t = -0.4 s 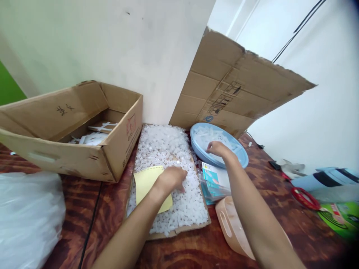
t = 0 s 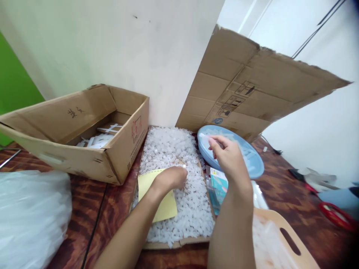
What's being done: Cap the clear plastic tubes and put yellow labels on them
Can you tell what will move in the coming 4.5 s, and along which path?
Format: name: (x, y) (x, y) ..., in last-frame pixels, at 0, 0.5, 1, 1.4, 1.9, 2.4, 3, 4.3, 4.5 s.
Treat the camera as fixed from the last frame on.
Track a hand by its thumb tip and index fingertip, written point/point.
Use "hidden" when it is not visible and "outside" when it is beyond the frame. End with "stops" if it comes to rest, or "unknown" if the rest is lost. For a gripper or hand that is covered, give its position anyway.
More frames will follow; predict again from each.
clear plastic tube: (212, 141) (182, 147) (178, 146) (182, 145) (179, 147) (179, 147) (180, 146) (172, 147) (170, 148)
left hand: (182, 182)/(182, 186) (170, 138)/(169, 147) (168, 131)/(168, 141) (177, 140)/(178, 144) (174, 135)/(175, 145) (172, 138)/(173, 145) (175, 136)/(174, 143) (162, 127)/(174, 140) (154, 128)/(170, 136)
right hand: (210, 139)/(207, 139) (178, 147)/(180, 147) (175, 145)/(176, 146) (179, 146)/(176, 144) (178, 148)/(174, 146) (178, 150)/(173, 147) (178, 147)/(175, 145) (173, 149)/(169, 148) (172, 150)/(168, 148)

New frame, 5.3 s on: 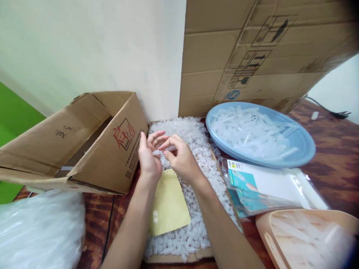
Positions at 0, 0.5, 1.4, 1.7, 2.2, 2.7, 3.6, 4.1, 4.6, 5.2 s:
clear plastic tube: (164, 151) (164, 151) (192, 153) (189, 155) (202, 149) (195, 152) (200, 140) (181, 139) (179, 141) (180, 137)
small white plastic cap: hidden hidden hidden hidden hidden hidden (182, 144) (171, 139) (166, 138) (169, 136)
left hand: (143, 130)/(163, 133) (141, 131)/(164, 133) (168, 140)/(170, 145) (167, 151)/(170, 153) (182, 161)/(186, 156) (179, 160)/(185, 160) (180, 144)/(182, 145) (180, 138)/(183, 136) (169, 137)/(172, 135) (172, 136)/(174, 133)
right hand: (164, 152)/(160, 151) (165, 152)/(160, 153) (196, 152)/(191, 154) (194, 155)/(189, 157) (200, 148)/(196, 149) (195, 151)/(191, 152) (195, 141)/(196, 138) (187, 131)/(190, 140) (185, 128)/(183, 138) (181, 137)/(183, 136)

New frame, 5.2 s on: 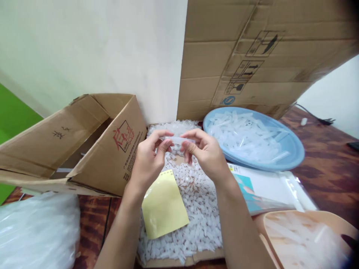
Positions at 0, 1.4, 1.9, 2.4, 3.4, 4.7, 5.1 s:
yellow label sheet: (164, 205) (164, 205) (164, 205) (162, 200) (175, 171) (179, 171) (182, 173)
clear plastic tube: (179, 140) (193, 147) (193, 154) (194, 152) (190, 148) (193, 150) (193, 150)
left hand: (171, 139)/(172, 137) (188, 160)/(187, 162) (188, 158)/(188, 154) (167, 175)/(165, 171) (170, 145)/(172, 145) (171, 146)/(172, 147) (169, 146)/(172, 149)
right hand: (180, 140)/(181, 140) (192, 128)/(181, 154) (211, 131)/(202, 149) (201, 124)/(197, 142) (173, 146)/(168, 149) (176, 149)/(169, 151) (177, 151)/(171, 155)

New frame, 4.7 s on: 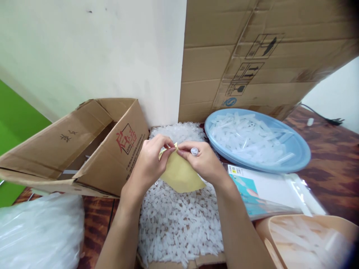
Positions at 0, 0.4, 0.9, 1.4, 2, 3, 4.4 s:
yellow label sheet: (181, 172) (183, 174) (181, 178) (186, 174) (185, 172) (190, 180) (186, 178)
left hand: (172, 147)/(174, 149) (171, 148)/(173, 151) (175, 148)/(175, 148) (176, 151)/(177, 152) (173, 148)/(175, 151) (188, 154)/(189, 157) (192, 156)/(198, 148)
right hand: (177, 151)/(170, 153) (179, 152)/(173, 157) (178, 150)/(175, 157) (181, 152)/(172, 155) (181, 151)/(175, 156) (188, 156)/(193, 162) (191, 155)/(193, 159)

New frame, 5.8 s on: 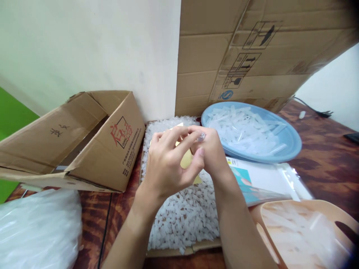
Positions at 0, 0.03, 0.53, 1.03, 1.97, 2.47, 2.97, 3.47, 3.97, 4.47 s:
yellow label sheet: (187, 159) (187, 159) (185, 159) (161, 186) stops
clear plastic tube: (201, 137) (202, 137) (198, 142) (193, 147) hidden hidden hidden hidden hidden hidden
clear plastic tube: hidden hidden hidden hidden hidden hidden hidden (178, 131) (166, 142) (168, 142)
handful of white plastic caps: hidden hidden hidden hidden hidden hidden (187, 161) (164, 145) (158, 146) (160, 146)
left hand: (199, 149)/(201, 133) (200, 149)/(201, 135) (212, 154)/(210, 142) (195, 140)/(194, 137) (180, 176)/(184, 166) (192, 191)/(195, 172) (190, 168)/(189, 169) (164, 132)/(167, 145) (154, 130)/(159, 147) (159, 135)/(162, 133)
right hand: (188, 138)/(182, 142) (188, 139)/(181, 143) (189, 140)/(183, 146) (168, 149)/(183, 150) (243, 143)/(242, 142) (226, 142)/(231, 139) unknown

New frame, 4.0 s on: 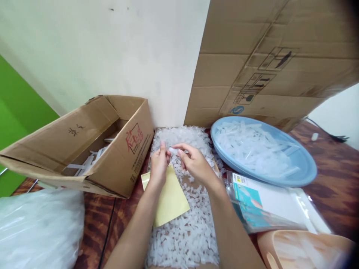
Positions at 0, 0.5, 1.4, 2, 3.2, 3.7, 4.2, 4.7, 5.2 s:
clear plastic tube: (176, 152) (178, 152) (183, 150) (184, 150) (179, 153) (180, 157) (182, 159) (176, 165) (176, 163)
handful of white plastic caps: (168, 155) (168, 154) hidden hidden (161, 156) (170, 160) (169, 164) (166, 166) hidden
left hand: (166, 139)/(168, 156) (169, 144)/(171, 142) (179, 148)/(180, 149) (186, 147)/(182, 150) (153, 137)/(163, 133) (163, 142)/(175, 140) (164, 143)/(174, 141) (157, 135)/(171, 130) (160, 133)/(167, 135)
right hand: (178, 150)/(171, 148) (179, 151)/(172, 149) (183, 150)/(184, 152) (185, 149)/(185, 151) (178, 152)/(176, 152) (178, 156)/(172, 156) (176, 160)/(174, 164) (168, 164)/(166, 171) (168, 166)/(162, 161)

